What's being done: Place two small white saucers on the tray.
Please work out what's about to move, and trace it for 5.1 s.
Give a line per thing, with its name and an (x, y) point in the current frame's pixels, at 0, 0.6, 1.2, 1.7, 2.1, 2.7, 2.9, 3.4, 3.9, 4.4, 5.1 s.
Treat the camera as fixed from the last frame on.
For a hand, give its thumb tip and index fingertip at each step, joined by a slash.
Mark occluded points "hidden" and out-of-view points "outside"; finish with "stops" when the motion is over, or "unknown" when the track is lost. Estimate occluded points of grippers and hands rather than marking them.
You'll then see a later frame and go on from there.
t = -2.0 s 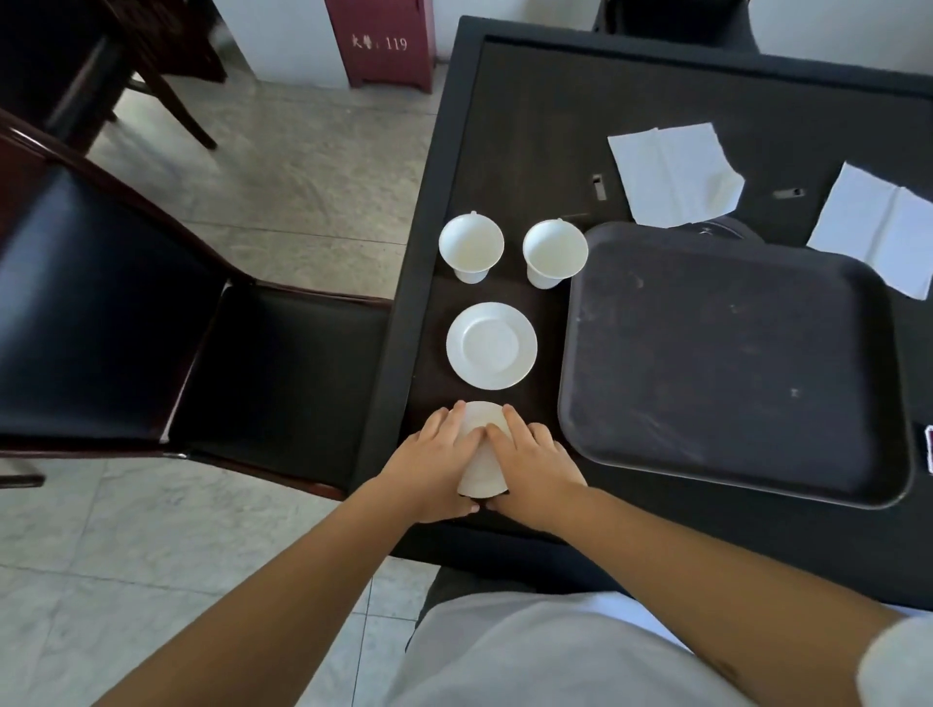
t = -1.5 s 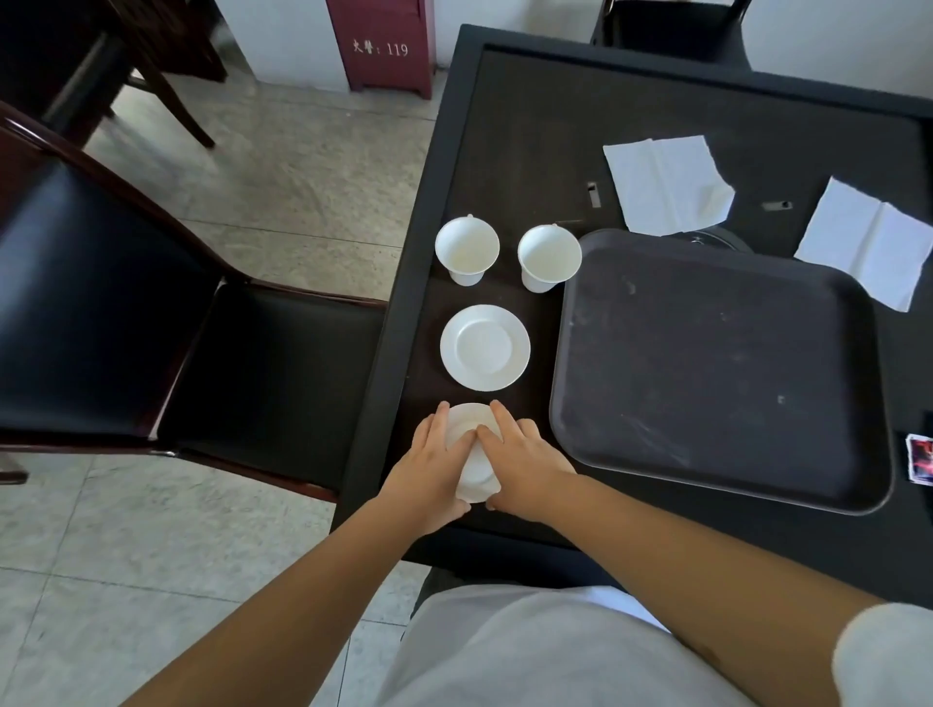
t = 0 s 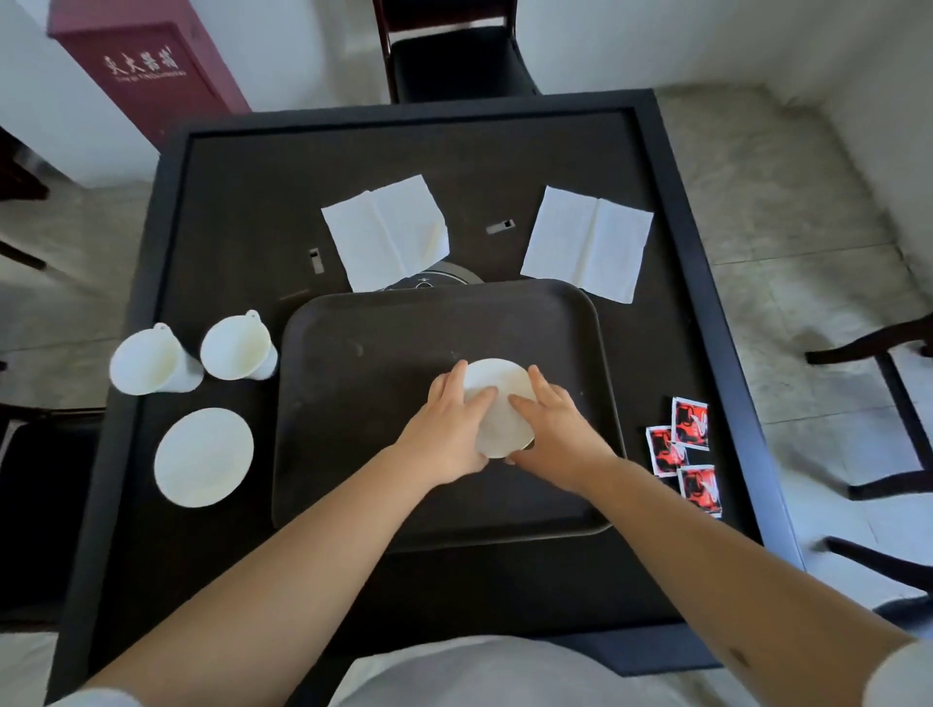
small white saucer: (497, 407) (521, 350) stops
small white saucer: (204, 456) (204, 456) (204, 456) (204, 456) (204, 456) (204, 456) (204, 456) (202, 457) (215, 454) (216, 454) (251, 495)
left hand: (486, 454)/(492, 387) (514, 394)/(511, 337) (510, 390)/(513, 348) (493, 425)/(490, 366) (445, 497)/(424, 421) (260, 568)/(229, 500) (217, 565)/(190, 499) (187, 507)/(173, 445) (204, 504)/(198, 426) (206, 502)/(202, 433) (242, 557)/(234, 475)
right hand: (505, 453)/(508, 394) (527, 389)/(534, 341) (522, 385)/(536, 338) (520, 420)/(536, 359) (468, 496)/(477, 422) (292, 556)/(290, 478) (240, 555)/(237, 480) (196, 508)/(203, 435) (194, 505)/(220, 411) (210, 508)/(221, 412) (247, 554)/(244, 463)

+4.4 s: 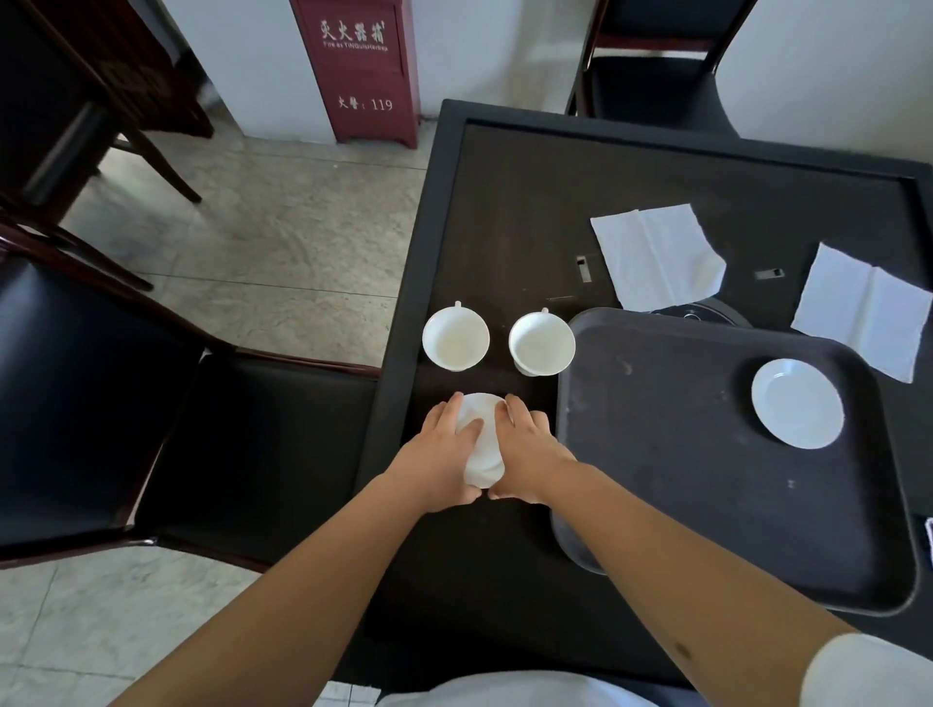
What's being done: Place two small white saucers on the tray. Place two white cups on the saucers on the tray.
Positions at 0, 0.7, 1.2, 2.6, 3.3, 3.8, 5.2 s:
small white saucer: (481, 439) (545, 492) (653, 489) (654, 384) stops
left hand: (482, 485)/(479, 416) (543, 553)/(545, 470) (655, 547)/(649, 456) (662, 431)/(643, 358) (664, 443)/(647, 373) (602, 483)/(575, 416) (456, 369)/(451, 300)
right hand: (486, 492)/(497, 400) (550, 551)/(549, 460) (659, 547)/(664, 458) (656, 424)/(663, 365) (671, 455)/(675, 386) (620, 499)/(614, 437) (456, 370)/(465, 303)

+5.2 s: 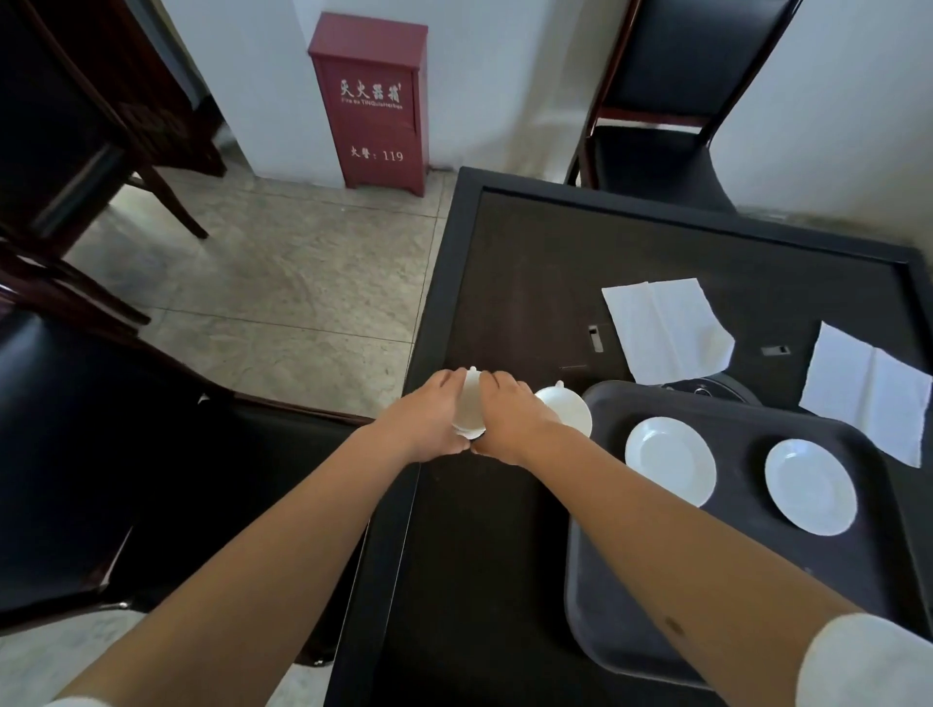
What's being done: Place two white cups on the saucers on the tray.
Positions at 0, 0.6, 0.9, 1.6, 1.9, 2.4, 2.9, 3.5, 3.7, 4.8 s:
white cup: (469, 404) (473, 435) (502, 517) (702, 703) outside outside (909, 546) (861, 491) stops
left hand: (469, 442)/(466, 369) (477, 477)/(464, 391) (510, 564)/(492, 459) outside/(695, 615) outside/(808, 631) outside/(925, 591) (910, 582)/(887, 489) (854, 524)/(842, 444) (852, 526)/(840, 448) (880, 687)/(839, 593)
right hand: (469, 444)/(481, 374) (468, 476)/(478, 399) (488, 563)/(500, 471) outside/(708, 646) outside/(840, 663) outside (914, 588)/(912, 498) (869, 528)/(867, 455) (867, 527)/(867, 457) (915, 694)/(903, 603)

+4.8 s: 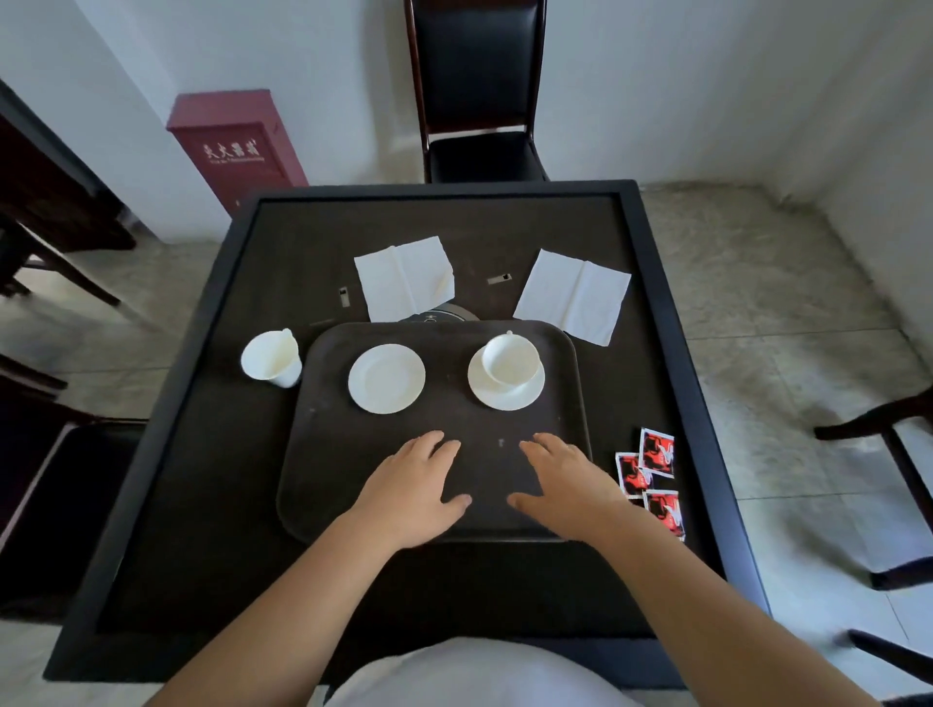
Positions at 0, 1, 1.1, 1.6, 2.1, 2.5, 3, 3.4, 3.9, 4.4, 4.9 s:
white cup: (273, 359) (273, 359) (273, 359) (273, 359) (273, 355) (289, 361) (282, 359) (257, 385) (255, 439) (331, 431) (375, 376)
left hand: (468, 490)/(455, 431) (299, 529)/(292, 478) (279, 519)/(274, 469) (206, 430)/(215, 393) (248, 369)/(252, 336) (268, 376)/(273, 324) (264, 381)/(264, 324) (241, 415)/(235, 347) (237, 478)/(238, 390) (322, 468)/(322, 390) (370, 404)/(360, 340)
right hand: (506, 494)/(520, 433) (342, 542)/(348, 490) (313, 532)/(320, 482) (233, 447)/(257, 410) (255, 375)/(274, 350) (266, 383)/(291, 337) (253, 379)/(276, 335) (219, 412)/(239, 353) (211, 485)/(234, 413) (296, 471)/(322, 397) (352, 402)/(368, 350)

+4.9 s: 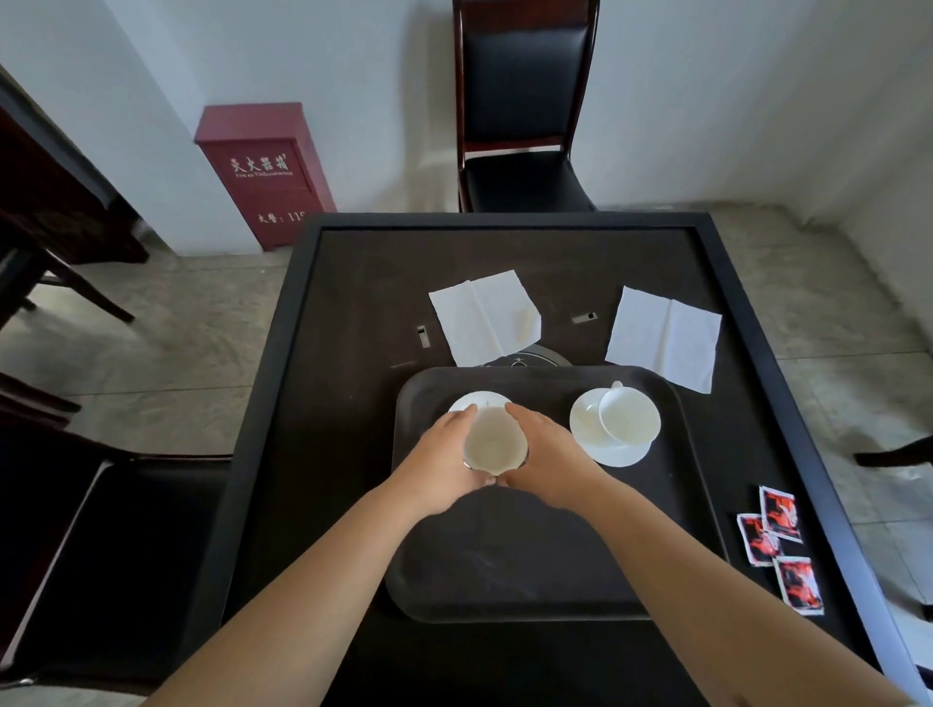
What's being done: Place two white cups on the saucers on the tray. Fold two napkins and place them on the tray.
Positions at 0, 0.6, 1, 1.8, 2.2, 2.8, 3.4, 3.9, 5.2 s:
white cup: (494, 440) (483, 412) stops
left hand: (498, 474)/(477, 400) (484, 440)/(465, 379) (483, 442)/(469, 379) (490, 505)/(467, 429) (505, 534)/(475, 455) (509, 419)/(492, 367) (486, 336)/(487, 311) (464, 320)/(468, 299) (444, 285)/(446, 286)
right hand: (484, 476)/(491, 413) (478, 436)/(484, 394) (502, 439)/(492, 382) (518, 529)/(534, 446) (532, 545)/(539, 461) (527, 435)/(533, 390) (497, 337)/(511, 321) (495, 306)/(499, 288) (515, 296)/(513, 296)

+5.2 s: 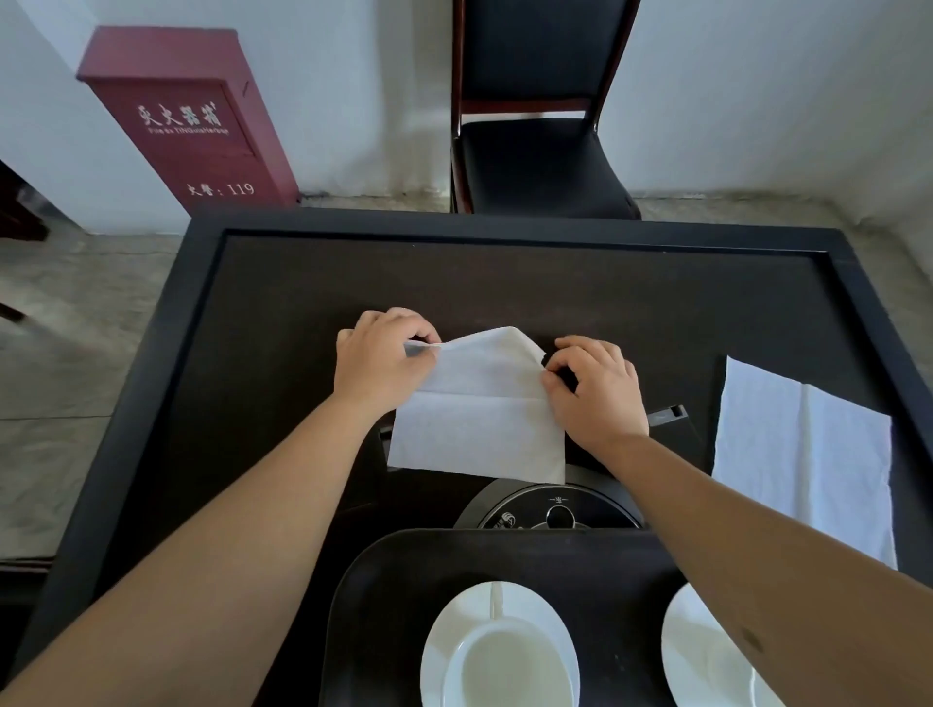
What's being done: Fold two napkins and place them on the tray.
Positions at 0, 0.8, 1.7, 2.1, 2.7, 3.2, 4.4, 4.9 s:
white paper napkin: (478, 404) (484, 433) (486, 440) (509, 515) outside outside outside outside
left hand: (431, 345)/(434, 349) (440, 427)/(437, 408) (432, 410)/(432, 413) (408, 483)/(411, 469) outside outside outside outside
right hand: (550, 370)/(547, 369) (547, 377)/(541, 375) (540, 410)/(546, 415) (608, 486)/(602, 496) outside outside outside outside

